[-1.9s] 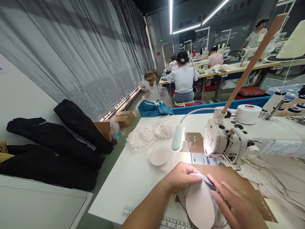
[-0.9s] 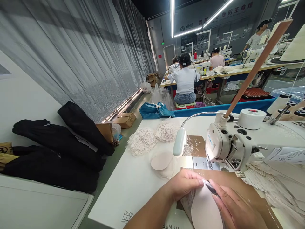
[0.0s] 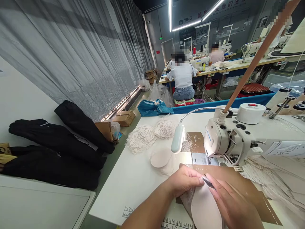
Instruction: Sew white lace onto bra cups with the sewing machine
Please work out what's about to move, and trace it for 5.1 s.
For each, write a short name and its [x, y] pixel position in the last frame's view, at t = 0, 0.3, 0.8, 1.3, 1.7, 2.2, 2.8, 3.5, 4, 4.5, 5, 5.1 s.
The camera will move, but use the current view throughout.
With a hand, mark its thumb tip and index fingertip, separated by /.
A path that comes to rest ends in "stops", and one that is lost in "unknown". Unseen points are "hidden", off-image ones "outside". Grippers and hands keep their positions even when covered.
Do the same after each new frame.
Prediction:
padded bra cup with white lace: [205, 205] [207, 206] [207, 210] [206, 206] [205, 204] [205, 203] [208, 200] [206, 203] [207, 205] [207, 215] [203, 213] [200, 214]
dark metal thread snips: [210, 184] [209, 184] [226, 192] [228, 190] [219, 187] [220, 186] [219, 185] [218, 185] [216, 185] [222, 192] [221, 218] [212, 218]
left hand: [207, 183]/[209, 186] [208, 184]/[208, 187] [210, 189]/[212, 186] [211, 185]/[210, 185] [211, 182]/[215, 180] [210, 180]/[215, 180] [211, 180]/[217, 184] [210, 180]/[214, 186] [212, 183]/[214, 188] [216, 191]/[216, 195] [214, 191]/[208, 192] [213, 191]/[205, 192]
right hand: [213, 192]/[207, 176] [217, 194]/[206, 180] [217, 185]/[213, 172] [223, 190]/[217, 174] [221, 191]/[215, 176] [222, 190]/[217, 176] [220, 190]/[215, 176] [220, 190]/[216, 176] [222, 192]/[213, 180] [218, 191]/[215, 192] [219, 213]/[221, 222] [217, 218]/[216, 222]

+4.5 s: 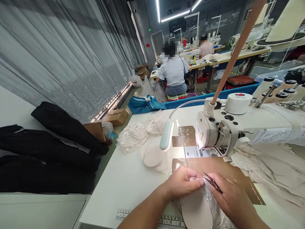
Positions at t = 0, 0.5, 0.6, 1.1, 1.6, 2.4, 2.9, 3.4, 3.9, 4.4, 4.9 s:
padded bra cup with white lace: [200, 207] [195, 206] [193, 207] [194, 206] [195, 204] [196, 196] [197, 184] [203, 181] [196, 169] [193, 168] [193, 166]
dark metal thread snips: [213, 183] [212, 208] [204, 209] [214, 193] [209, 183] [217, 160] [241, 168] stops
left hand: [207, 183]/[207, 186] [205, 184]/[200, 185] [204, 185]/[197, 185] [198, 173]/[193, 179] [195, 167]/[193, 172] [183, 157]/[185, 157] [192, 170]/[193, 154] [201, 170]/[206, 167] [199, 163]/[206, 160] [197, 169]/[205, 164] [196, 169]/[203, 162]
right hand: [209, 183]/[206, 183] [211, 203]/[212, 211] [209, 208]/[208, 212] [210, 196]/[202, 180] [207, 182]/[201, 175] [220, 169]/[215, 163] [211, 177]/[215, 186] [220, 176]/[206, 170] [220, 171]/[204, 164] [220, 179]/[202, 171] [219, 168]/[202, 161]

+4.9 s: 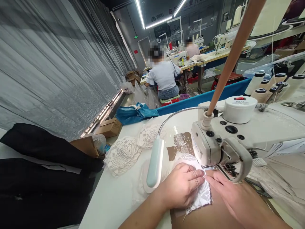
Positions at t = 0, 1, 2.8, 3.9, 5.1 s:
padded bra cup with white lace: [196, 186] [194, 179] [197, 215] outside outside
dark metal thread snips: [255, 186] [255, 186] hidden [222, 214] [221, 220]
left hand: [200, 191]/[207, 179] [206, 194]/[203, 173] outside/[198, 195] [216, 220]/[212, 212] outside/[207, 220]
right hand: [227, 185]/[206, 177] [225, 192]/[207, 185] [243, 178]/[233, 180] [216, 211]/[206, 202] [215, 219]/[210, 218]

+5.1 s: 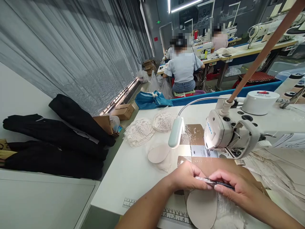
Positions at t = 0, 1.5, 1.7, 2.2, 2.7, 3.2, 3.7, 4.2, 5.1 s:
padded bra cup with white lace: [209, 208] [214, 211] [214, 210] [216, 207] [213, 212] [217, 217] [214, 210] [229, 209] [229, 209]
padded bra cup with white lace: [160, 155] [160, 155] [160, 155] [160, 155] [160, 155] [160, 155] [173, 170] [183, 187] [185, 195]
dark metal thread snips: [218, 184] [220, 184] [219, 181] [225, 184] [224, 185] [216, 187] [224, 184] [220, 178] [213, 168]
left hand: [214, 194]/[205, 187] [214, 189]/[209, 186] [215, 191]/[208, 188] [198, 187]/[195, 188] [210, 191]/[208, 189] [217, 194]/[201, 196] [189, 166]/[184, 166] [190, 165]/[189, 167] [201, 181]/[200, 179]
right hand: [213, 184]/[208, 185] [215, 186]/[208, 184] [212, 179]/[208, 181] [215, 185]/[217, 193] [220, 183]/[210, 179] [213, 188]/[207, 186] [216, 188]/[208, 175] unknown

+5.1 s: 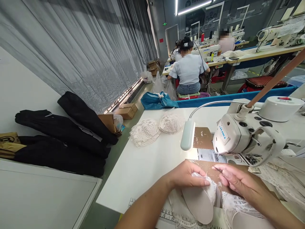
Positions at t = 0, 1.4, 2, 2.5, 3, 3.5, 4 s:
padded bra cup with white lace: [198, 200] [205, 199] [205, 199] [194, 196] [198, 197] [201, 199] [202, 215]
dark metal thread snips: [223, 173] [217, 179] [217, 178] [212, 179] [210, 183] [210, 183] [216, 177]
left hand: [212, 186]/[209, 183] [200, 185]/[200, 179] [209, 185]/[205, 178] [200, 186]/[200, 183] [208, 188]/[196, 187] [211, 193]/[195, 188] [208, 197]/[203, 190]
right hand: [222, 170]/[213, 168] [207, 180]/[211, 187] [208, 180]/[213, 187] [212, 179]/[203, 175] [208, 183]/[202, 184] [209, 183]/[205, 186] [219, 179]/[215, 179]

